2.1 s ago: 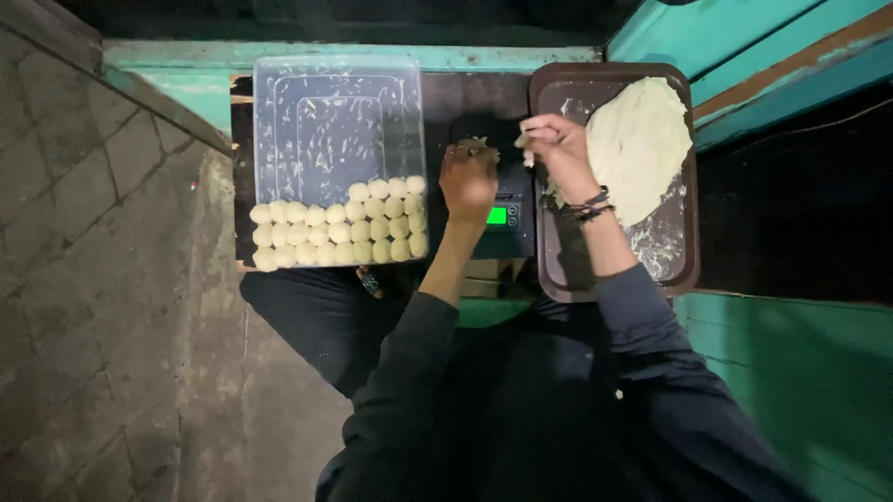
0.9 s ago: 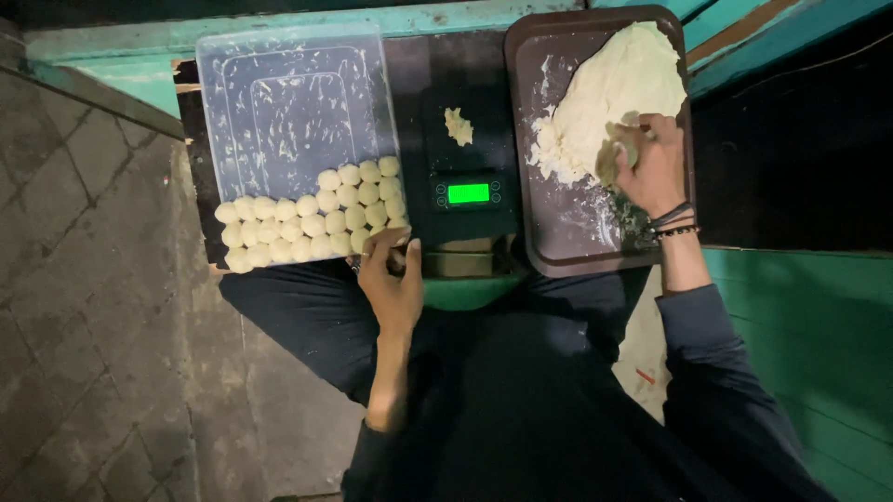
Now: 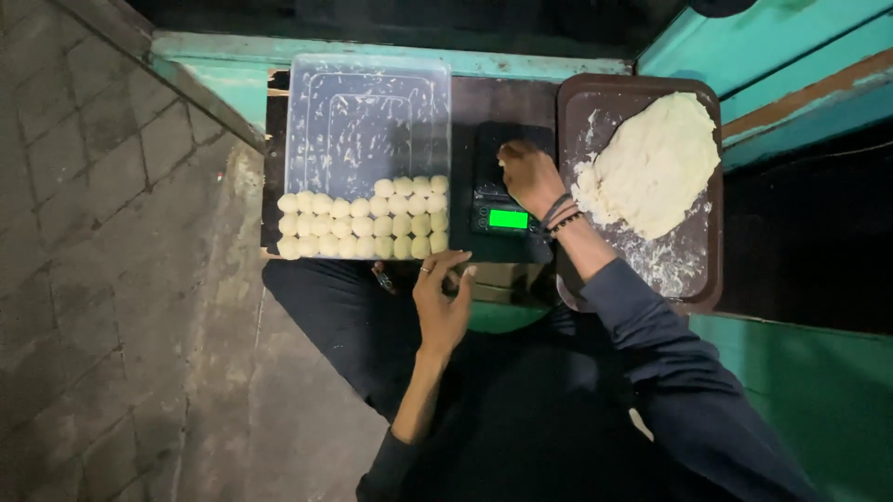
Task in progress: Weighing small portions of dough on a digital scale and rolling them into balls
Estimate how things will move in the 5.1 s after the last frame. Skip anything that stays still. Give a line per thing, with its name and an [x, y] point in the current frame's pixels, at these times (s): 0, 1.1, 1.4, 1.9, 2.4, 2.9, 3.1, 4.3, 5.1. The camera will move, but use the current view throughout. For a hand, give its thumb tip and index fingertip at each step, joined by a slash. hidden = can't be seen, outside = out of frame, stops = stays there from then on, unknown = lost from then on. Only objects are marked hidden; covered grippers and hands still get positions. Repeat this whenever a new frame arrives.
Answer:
dough portion rolled into a ball: [502, 159] [512, 163] [510, 172] [505, 193] [467, 238] [512, 260] [499, 266] [443, 296] [448, 294]
left hand: [469, 265]/[470, 254] [520, 238]/[479, 196] [515, 249]/[482, 200] [496, 225]/[475, 199] [438, 221]/[477, 205] [451, 244]/[513, 217] [400, 238]/[460, 184] [400, 266]/[441, 257] [411, 266]/[450, 257]
right hand: [506, 163]/[501, 162] [513, 173]/[511, 146] [509, 171]/[514, 156] [510, 208]/[503, 192] [521, 230]/[523, 172] [492, 283]/[496, 184] [463, 366]/[447, 268] [558, 151]/[556, 134] [545, 143]/[543, 137]

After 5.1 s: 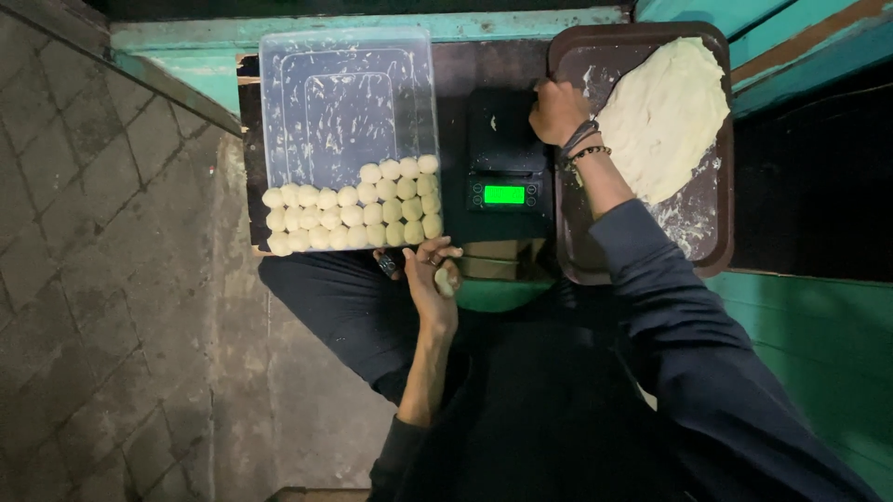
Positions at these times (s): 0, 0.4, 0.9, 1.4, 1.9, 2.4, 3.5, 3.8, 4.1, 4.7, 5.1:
dough portion rolled into a ball: [445, 280] [450, 279] [486, 273] [495, 227] [502, 185] [509, 148] [500, 140] [493, 134] [446, 151] [360, 181] [362, 181]
left hand: [405, 252]/[446, 239] [413, 250]/[447, 241] [418, 258]/[474, 268] [453, 261]/[475, 206] [381, 263]/[435, 206] [342, 258]/[392, 211] [421, 272]/[437, 265] stops
right hand: [544, 105]/[542, 97] [545, 81]/[542, 68] [456, 279]/[455, 202] [437, 353]/[417, 250] [433, 350]/[421, 280] [514, 169]/[502, 138] [577, 70]/[568, 85] [500, 155]/[486, 123] [504, 154]/[504, 137] [364, 193]/[341, 173] [361, 190]/[346, 173]

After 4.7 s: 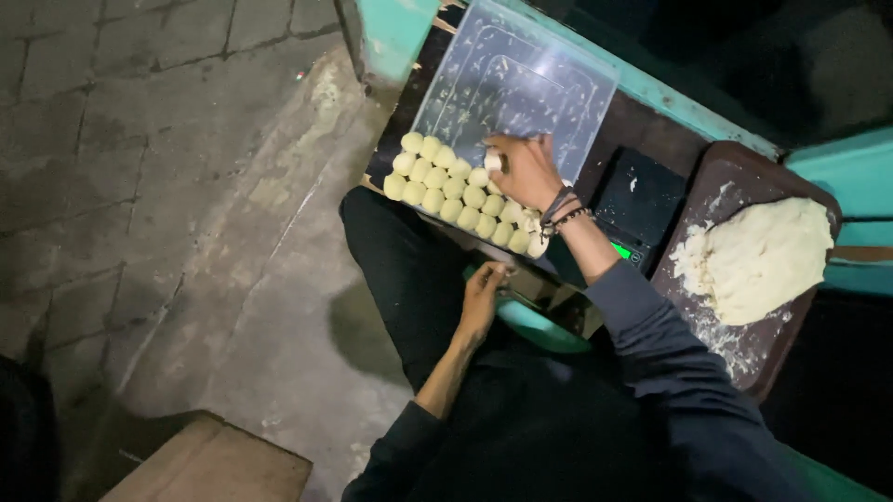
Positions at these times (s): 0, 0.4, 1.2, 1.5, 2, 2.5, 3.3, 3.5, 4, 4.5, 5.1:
ragged dough portion: hidden hidden hidden hidden [726, 305] [770, 309] [643, 201] [652, 186] [680, 206] [706, 191] [646, 183]
left hand: [503, 267]/[512, 269] [507, 268]/[514, 272] [560, 294]/[562, 289] [656, 345]/[634, 322] [671, 339]/[663, 327] [688, 328]/[675, 318] [667, 222]/[662, 174] [667, 199]/[662, 186] [702, 215]/[693, 186] [675, 202]/[664, 166] [582, 290]/[569, 283]
right hand: [499, 175]/[486, 146] [498, 171]/[488, 149] [713, 243]/[729, 223] [730, 288]/[761, 273] [736, 310]/[740, 300] [809, 341]/[834, 295] [797, 288]/[808, 266] [792, 299]/[803, 284] [765, 262]/[793, 235] [732, 202]/[732, 178] [669, 201]/[659, 192]

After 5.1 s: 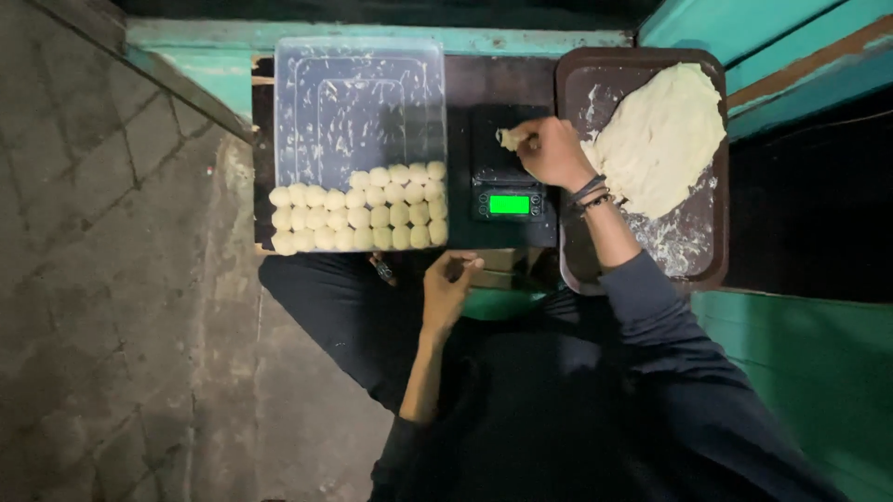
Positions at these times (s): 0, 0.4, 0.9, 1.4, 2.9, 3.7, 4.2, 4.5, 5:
small dough scrap: hidden hidden hidden [628, 190] [529, 114] [535, 110] [534, 120] [533, 127] [523, 141]
left hand: [483, 264]/[475, 261] [483, 276]/[484, 273] [551, 272]/[539, 274] [612, 274]/[579, 275] [500, 267]/[500, 270] stops
right hand: [525, 148]/[515, 143] [667, 40]/[680, 41] [632, 208]/[664, 178] [632, 201]/[636, 192] [547, 129]/[535, 81] [561, 106]/[544, 69] [543, 124]/[541, 93] [546, 126]/[536, 109] [564, 124]/[540, 129]

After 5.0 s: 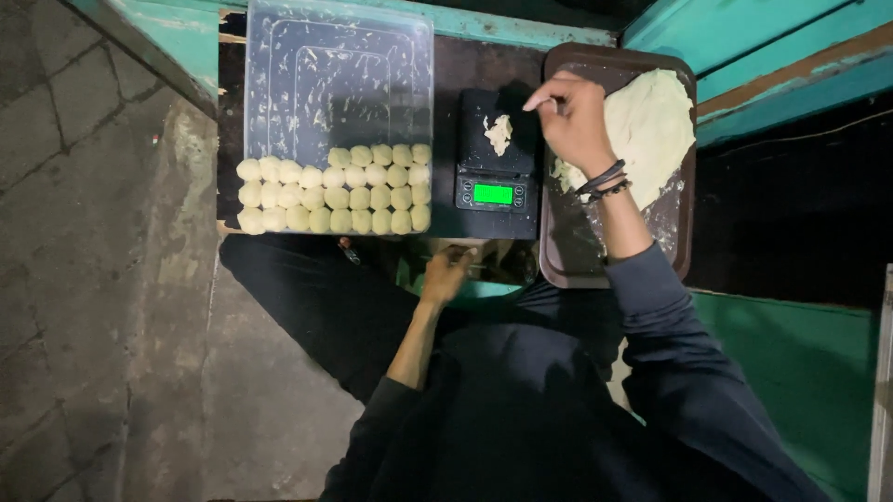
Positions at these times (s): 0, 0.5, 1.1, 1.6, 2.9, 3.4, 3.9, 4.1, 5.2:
right hand: [548, 106]/[525, 109] [625, 99]/[613, 103] [597, 194]/[600, 184] [661, 160]/[668, 134] [523, 133]/[515, 106] [556, 96]/[537, 87] [622, 108]/[620, 103] [613, 122]/[612, 109] [590, 135]/[598, 134]

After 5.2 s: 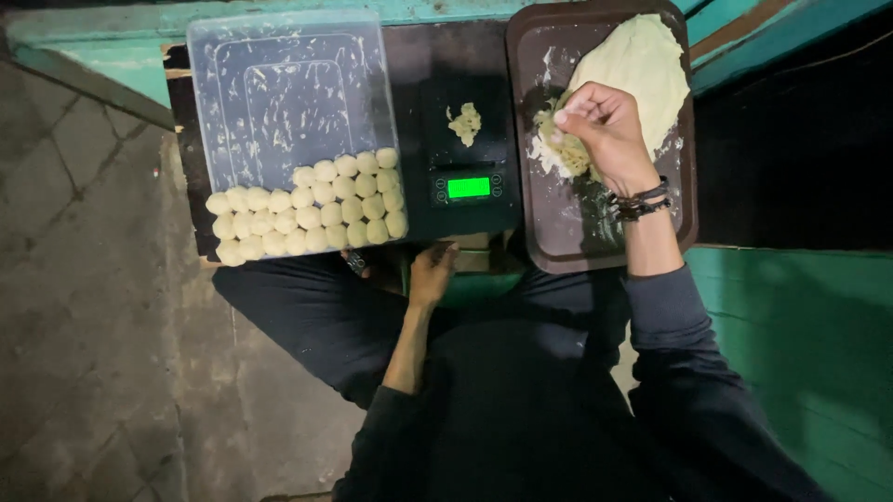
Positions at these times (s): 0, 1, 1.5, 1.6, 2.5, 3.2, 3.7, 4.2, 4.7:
right hand: [556, 120]/[565, 118] [491, 94]/[481, 86] [481, 111]/[491, 91] [479, 112]/[486, 94] [477, 114]/[483, 88] [481, 103]/[476, 89] [471, 112]/[481, 105] [467, 113]/[470, 105] [477, 115]/[480, 112]

